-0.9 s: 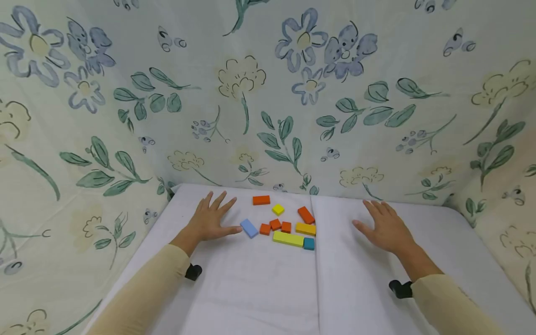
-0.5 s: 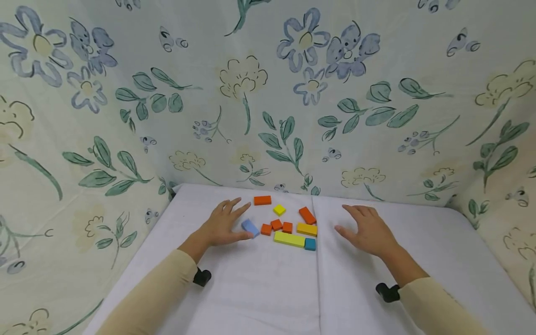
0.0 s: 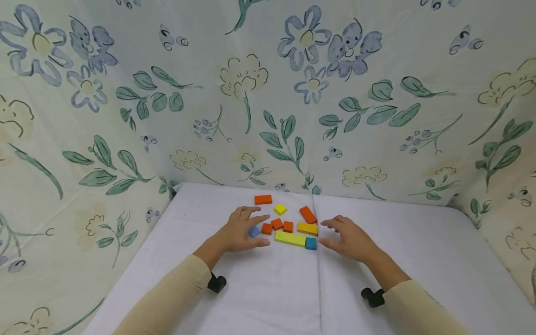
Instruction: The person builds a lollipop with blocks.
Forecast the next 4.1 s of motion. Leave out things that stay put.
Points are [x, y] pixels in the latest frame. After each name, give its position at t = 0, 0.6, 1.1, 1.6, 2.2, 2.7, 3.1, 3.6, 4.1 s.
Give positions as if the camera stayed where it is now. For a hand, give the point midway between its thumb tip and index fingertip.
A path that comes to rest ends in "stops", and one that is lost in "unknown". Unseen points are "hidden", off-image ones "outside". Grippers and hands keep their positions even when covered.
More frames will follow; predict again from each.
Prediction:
long yellow block: [290, 238] [291, 239] [291, 239] [289, 246] [293, 253] [293, 261] stops
left hand: [274, 230] [285, 237] [283, 239] [282, 251] [297, 254] [298, 263] stops
right hand: [324, 235] [313, 246] [313, 245] [314, 245] [314, 245] [315, 245] [315, 246] [316, 247] [306, 244]

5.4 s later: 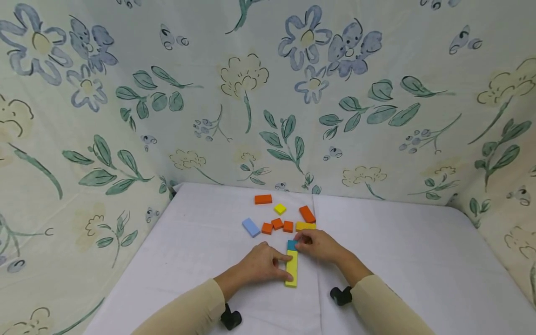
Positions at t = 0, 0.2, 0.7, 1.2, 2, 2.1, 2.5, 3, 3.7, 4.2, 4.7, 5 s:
amber rectangular block: [307, 226] [307, 226] [307, 226] [306, 227] [306, 228] [306, 228] [303, 230] [293, 235] stops
right hand: [299, 247] [299, 247] [299, 247] [318, 234] [318, 232] [318, 232] [315, 233] [305, 237] stops

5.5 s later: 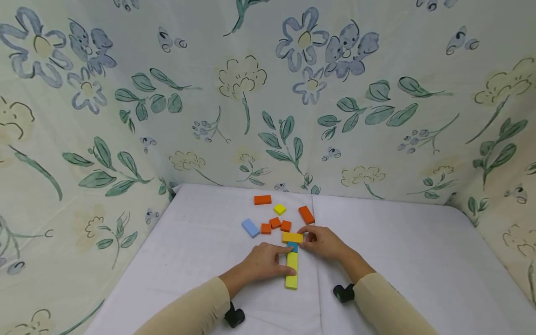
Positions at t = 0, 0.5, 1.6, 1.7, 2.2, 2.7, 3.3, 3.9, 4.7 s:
small red square block: [276, 222] [276, 222] [276, 222] [276, 222] [276, 222] [276, 222] [275, 222] [275, 221] [290, 215]
right hand: [302, 241] [302, 242] [293, 227] [293, 227] [293, 228] [293, 228] [282, 226] [280, 225] [296, 219]

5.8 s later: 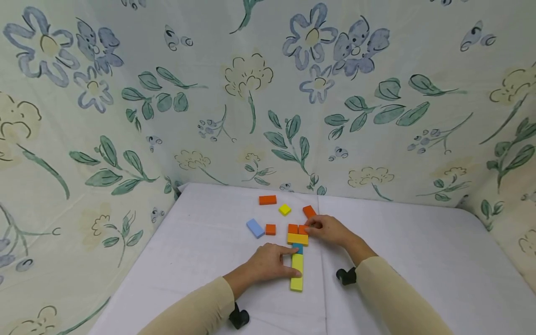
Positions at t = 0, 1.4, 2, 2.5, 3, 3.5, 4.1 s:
red rectangular block: [310, 213] [310, 213] [310, 215] [311, 214] [309, 215] [314, 220] [314, 227]
right hand: [309, 230] [309, 229] [318, 218] [316, 216] [315, 218] [319, 222] [320, 226]

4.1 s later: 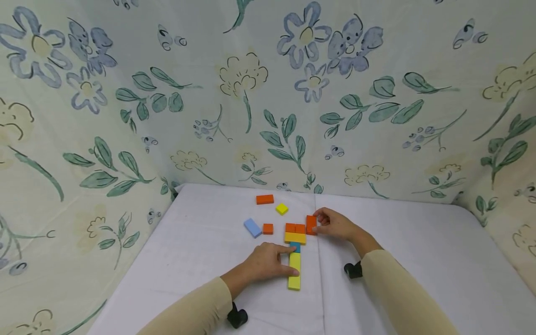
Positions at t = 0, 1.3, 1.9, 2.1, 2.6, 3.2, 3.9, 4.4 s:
light blue rectangular block: [252, 228] [252, 228] [252, 228] [253, 227] [253, 228] [272, 246] [276, 239] [279, 229]
left hand: [302, 261] [303, 262] [274, 236] [259, 228] [256, 233] [276, 249] [278, 240] [282, 229]

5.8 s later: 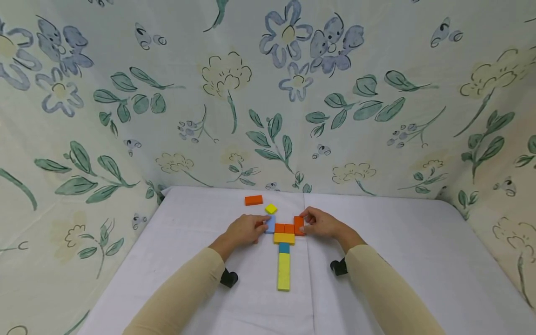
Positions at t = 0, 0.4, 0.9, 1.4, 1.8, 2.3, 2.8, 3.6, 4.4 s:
small red square block: hidden [257, 223] [256, 227] [257, 224] [272, 219] [285, 218] [289, 221] stops
left hand: [273, 225] [262, 224] [258, 230] [260, 226] [275, 221] [288, 220] [290, 219] [278, 207] [265, 206]

